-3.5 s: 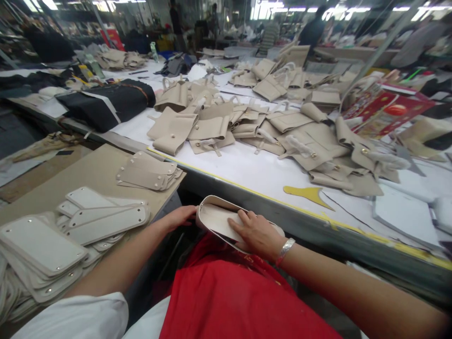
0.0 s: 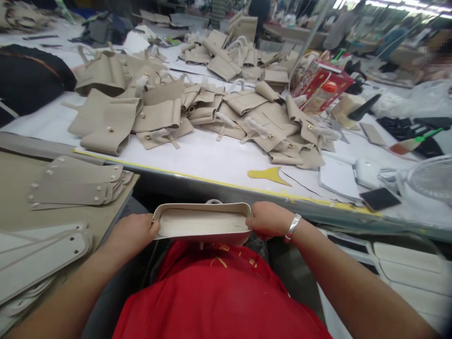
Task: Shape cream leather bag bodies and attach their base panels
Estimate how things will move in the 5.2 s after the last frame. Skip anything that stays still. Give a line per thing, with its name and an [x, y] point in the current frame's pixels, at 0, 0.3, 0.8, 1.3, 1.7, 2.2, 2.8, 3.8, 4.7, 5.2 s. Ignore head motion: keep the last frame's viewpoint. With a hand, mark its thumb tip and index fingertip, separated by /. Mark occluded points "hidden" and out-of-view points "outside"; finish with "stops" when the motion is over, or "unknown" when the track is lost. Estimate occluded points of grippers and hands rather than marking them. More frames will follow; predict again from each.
brown bag liner with cream base: [203, 224] [207, 225] [206, 227] [208, 225] [206, 228] [206, 225] [209, 222] [192, 225] [192, 223] [203, 225]
left hand: [158, 219]/[149, 228] [157, 214]/[152, 223] [156, 206]/[159, 228] [158, 215]/[155, 226] [160, 216]/[153, 231] [159, 214]/[151, 226] [165, 216]/[151, 222] [233, 256]/[235, 241] [236, 252]/[238, 241] [155, 209]/[150, 218]
right hand: [250, 222]/[260, 234] [248, 225]/[253, 234] [240, 228]/[251, 240] unknown

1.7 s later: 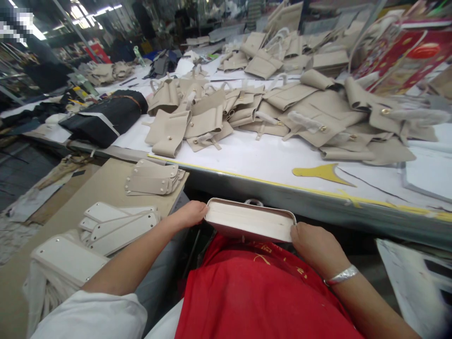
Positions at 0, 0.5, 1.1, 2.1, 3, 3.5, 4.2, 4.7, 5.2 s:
cream leather bag body: [250, 223] [250, 224] [253, 221] [242, 217] [243, 216] [247, 221] [246, 221] [251, 232] [250, 227]
brown bag liner with cream base: [250, 221] [250, 219] [253, 216] [236, 218] [236, 216] [247, 219] [246, 218] [251, 224] [251, 225]
left hand: [209, 206]/[204, 218] [209, 204]/[202, 214] [214, 206]/[202, 211] [279, 252]/[281, 238] [283, 248]/[284, 239] [206, 200]/[201, 208] [220, 207]/[223, 195] [257, 211]/[263, 211] [254, 212]/[260, 216]
right hand: [296, 234]/[298, 240] [293, 228]/[298, 240] [293, 226]/[298, 240] [292, 222]/[294, 236] [284, 225]/[294, 229] [286, 225]/[295, 235] [292, 223]/[293, 221] [281, 215]/[278, 217] [280, 216]/[276, 219]

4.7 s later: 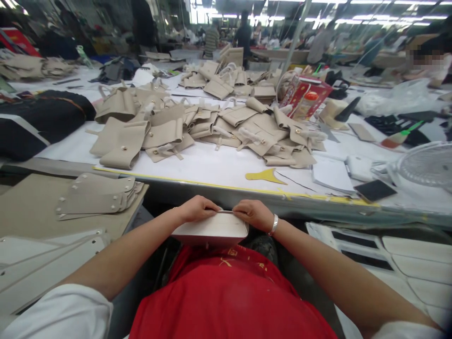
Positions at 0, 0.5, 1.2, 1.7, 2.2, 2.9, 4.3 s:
cream leather bag body: [210, 234] [209, 229] [203, 226] stops
brown bag liner with cream base: [210, 226] [210, 226] [203, 223] [201, 224] [202, 222] [206, 224] [194, 224]
left hand: [214, 213]/[220, 212] [212, 214]/[219, 217] [200, 213]/[206, 217] [173, 215]/[184, 214] [177, 217]/[181, 214] [215, 242]/[217, 239] [218, 231]/[214, 234]
right hand: [234, 213]/[232, 216] [233, 214]/[231, 218] [212, 213]/[220, 210] [185, 213]/[192, 209] [213, 212]/[219, 209] [236, 240]/[233, 240] [230, 235]/[224, 245]

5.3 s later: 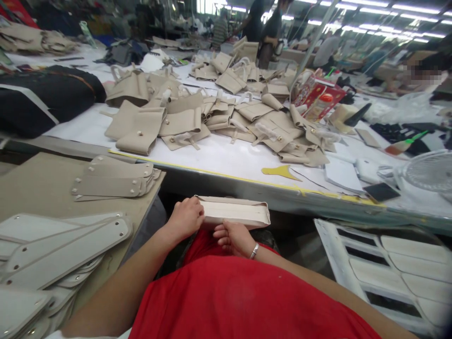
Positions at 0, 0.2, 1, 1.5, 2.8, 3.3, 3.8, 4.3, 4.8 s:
brown bag liner with cream base: [230, 211] [230, 210] [231, 214] [228, 213] [237, 210] [242, 212] [239, 215] [236, 218] [235, 216]
yellow forked plastic tool: [280, 171] [280, 171] [280, 171] [280, 171] [276, 202] [267, 218] [268, 221] [268, 223] [261, 218]
left hand: [203, 214]/[201, 217] [202, 215]/[201, 218] [201, 216]/[206, 204] [255, 228]/[259, 206] [300, 190]/[296, 198] [272, 186]/[267, 194] [269, 194]/[268, 200] [265, 199]/[259, 210] [260, 201]/[253, 210]
right hand: [225, 220]/[217, 228] [216, 219]/[209, 229] [208, 222]/[206, 237] [289, 177]/[291, 172] [298, 193]/[284, 195] [276, 201]/[277, 211] [269, 201]/[270, 205] [267, 203]/[269, 207] [258, 201]/[261, 204]

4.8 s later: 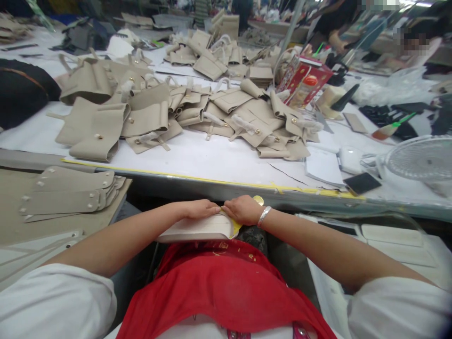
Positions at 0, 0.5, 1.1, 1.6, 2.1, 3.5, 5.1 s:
cream leather bag body: [196, 232] [197, 235] [195, 226] [191, 227] [192, 227] [190, 223] [197, 224]
brown bag liner with cream base: [198, 227] [200, 227] [187, 223] [184, 224] [186, 223] [182, 220] [197, 222]
yellow forked plastic tool: [237, 220] [229, 202] [259, 239] [245, 238] [239, 241] hidden [169, 202]
left hand: [223, 210]/[220, 217] [206, 218]/[201, 200] [231, 236]/[232, 208] [222, 232]/[233, 205] [237, 214]/[233, 206] [235, 240]/[229, 216] [136, 211]/[165, 210]
right hand: [222, 209]/[229, 210] [212, 194]/[219, 194] [252, 237]/[253, 236] [238, 234]/[240, 233] [234, 227]/[236, 231] unknown

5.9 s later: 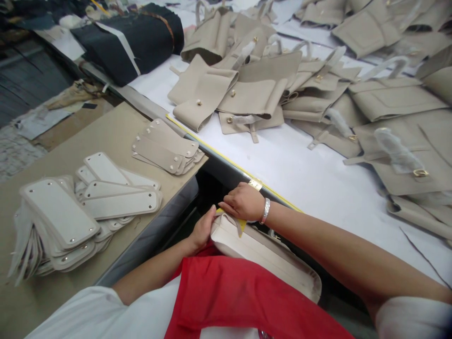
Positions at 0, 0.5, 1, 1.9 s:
cream leather bag body: [265, 257] [267, 258] [263, 264] [239, 247]
brown bag liner with cream base: [265, 256] [267, 256] [263, 262] [237, 236]
yellow forked plastic tool: [239, 218] [242, 222] [255, 235] [270, 284]
left hand: [213, 207]/[225, 215] [221, 209]/[227, 219] [229, 226]/[234, 214] [220, 206]/[235, 212]
right hand: [219, 206]/[231, 207] [222, 208]/[233, 210] [235, 216]/[247, 221] [264, 268]/[265, 273]

